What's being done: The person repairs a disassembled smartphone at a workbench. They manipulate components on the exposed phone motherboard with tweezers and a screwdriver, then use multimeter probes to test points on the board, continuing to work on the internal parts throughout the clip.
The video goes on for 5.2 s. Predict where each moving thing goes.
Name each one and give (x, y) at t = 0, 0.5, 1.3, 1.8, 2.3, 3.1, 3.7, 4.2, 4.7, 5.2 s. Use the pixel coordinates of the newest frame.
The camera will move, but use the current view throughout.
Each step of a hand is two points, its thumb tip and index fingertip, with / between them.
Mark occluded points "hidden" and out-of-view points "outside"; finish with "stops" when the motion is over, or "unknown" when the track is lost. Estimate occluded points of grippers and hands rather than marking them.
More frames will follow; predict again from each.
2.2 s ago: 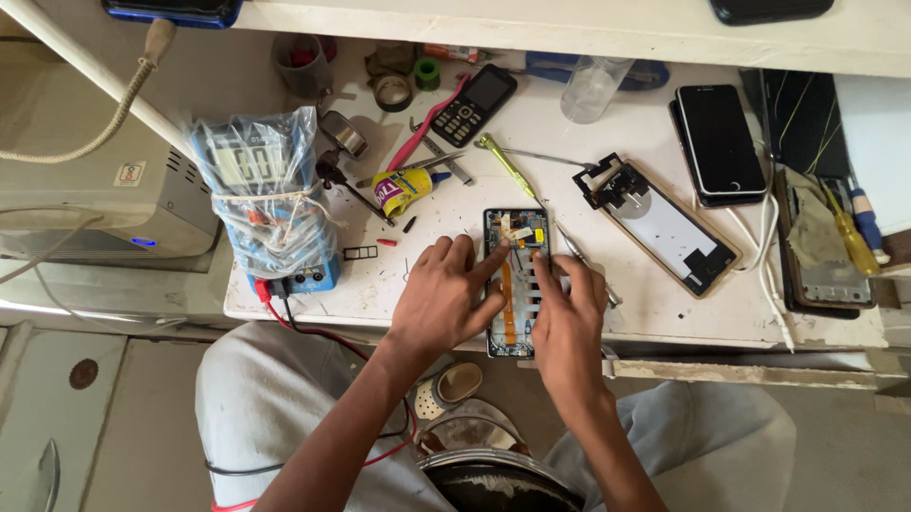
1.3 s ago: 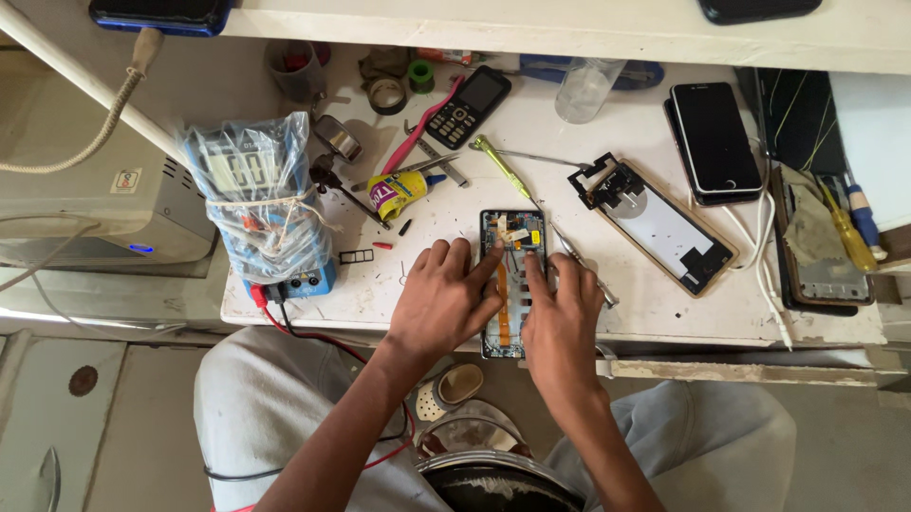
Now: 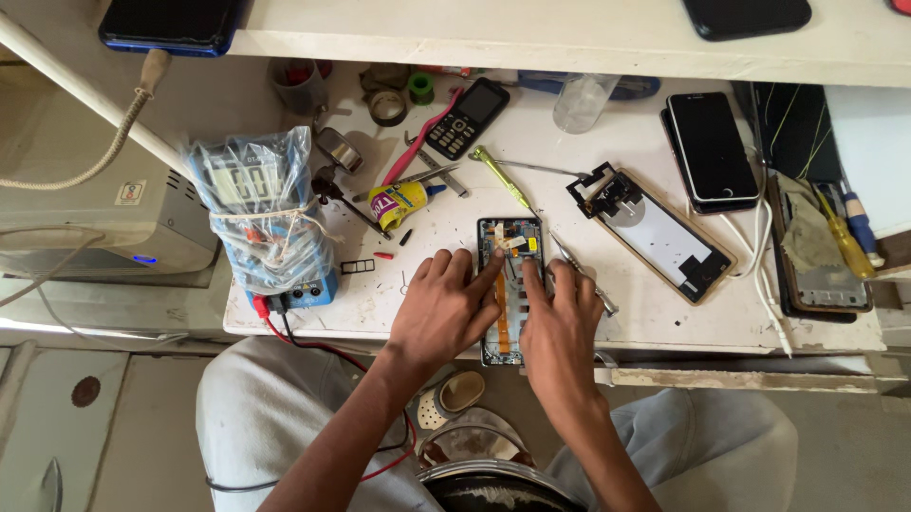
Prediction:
opened smartphone with exposed motherboard: (511, 292) (511, 292) (510, 291) (508, 291) (496, 290) stops
left hand: (494, 302)/(497, 250) (495, 303)/(498, 251) (493, 304)/(497, 252) (494, 286)/(497, 254) (510, 253)/(509, 241) (504, 250)/(504, 242) (488, 261)/(493, 257) (482, 262)/(494, 255) stops
right hand: (535, 318)/(529, 262) (535, 314)/(529, 262) (533, 313)/(528, 262) (533, 305)/(526, 267) (521, 303)/(517, 267) stops

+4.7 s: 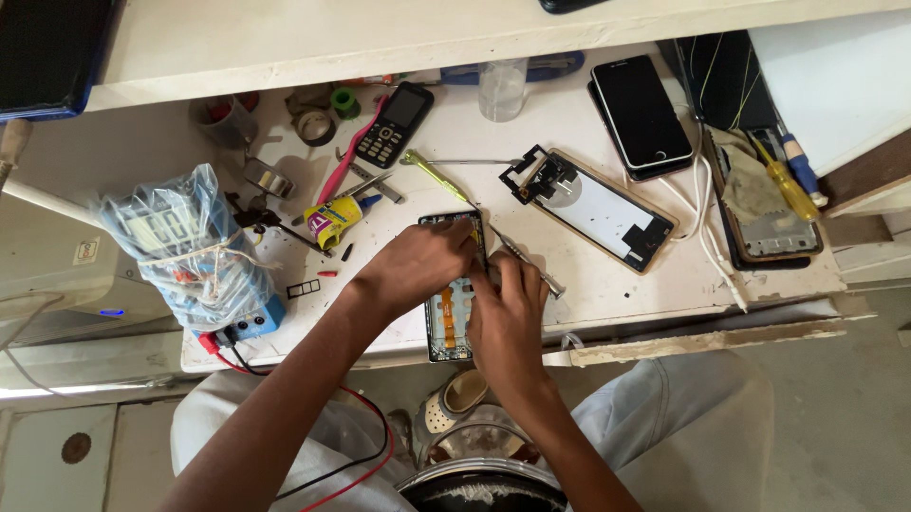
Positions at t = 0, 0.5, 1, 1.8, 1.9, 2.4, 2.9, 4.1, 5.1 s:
left hand: (445, 261)/(456, 251) (444, 264)/(456, 254) (445, 287)/(465, 261) (450, 292)/(464, 256) (451, 292)/(464, 255) (453, 295)/(466, 253) (452, 295)/(465, 248) (463, 296)/(464, 259) (465, 295)/(466, 251)

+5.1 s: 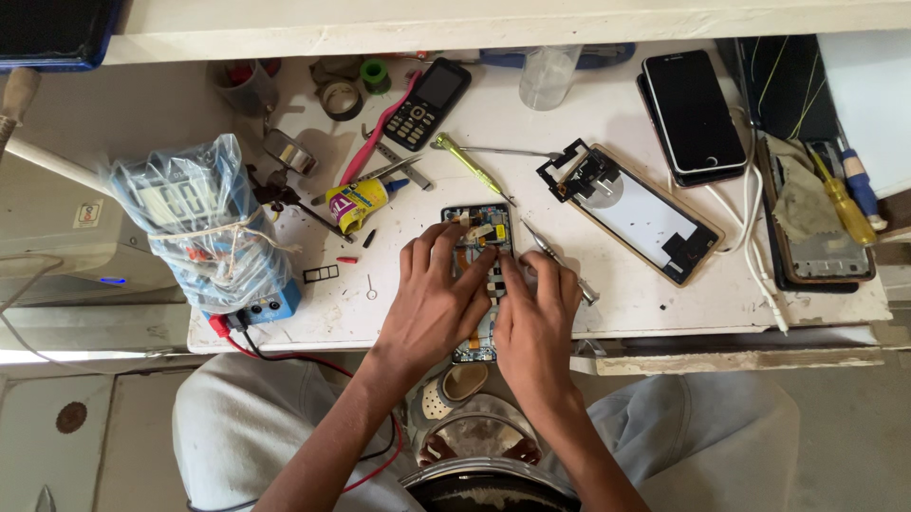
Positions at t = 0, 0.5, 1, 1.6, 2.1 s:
left hand: (484, 292)/(489, 246) (487, 295)/(490, 245) (489, 291)/(490, 246) (488, 291)/(486, 245) (482, 283)/(467, 243)

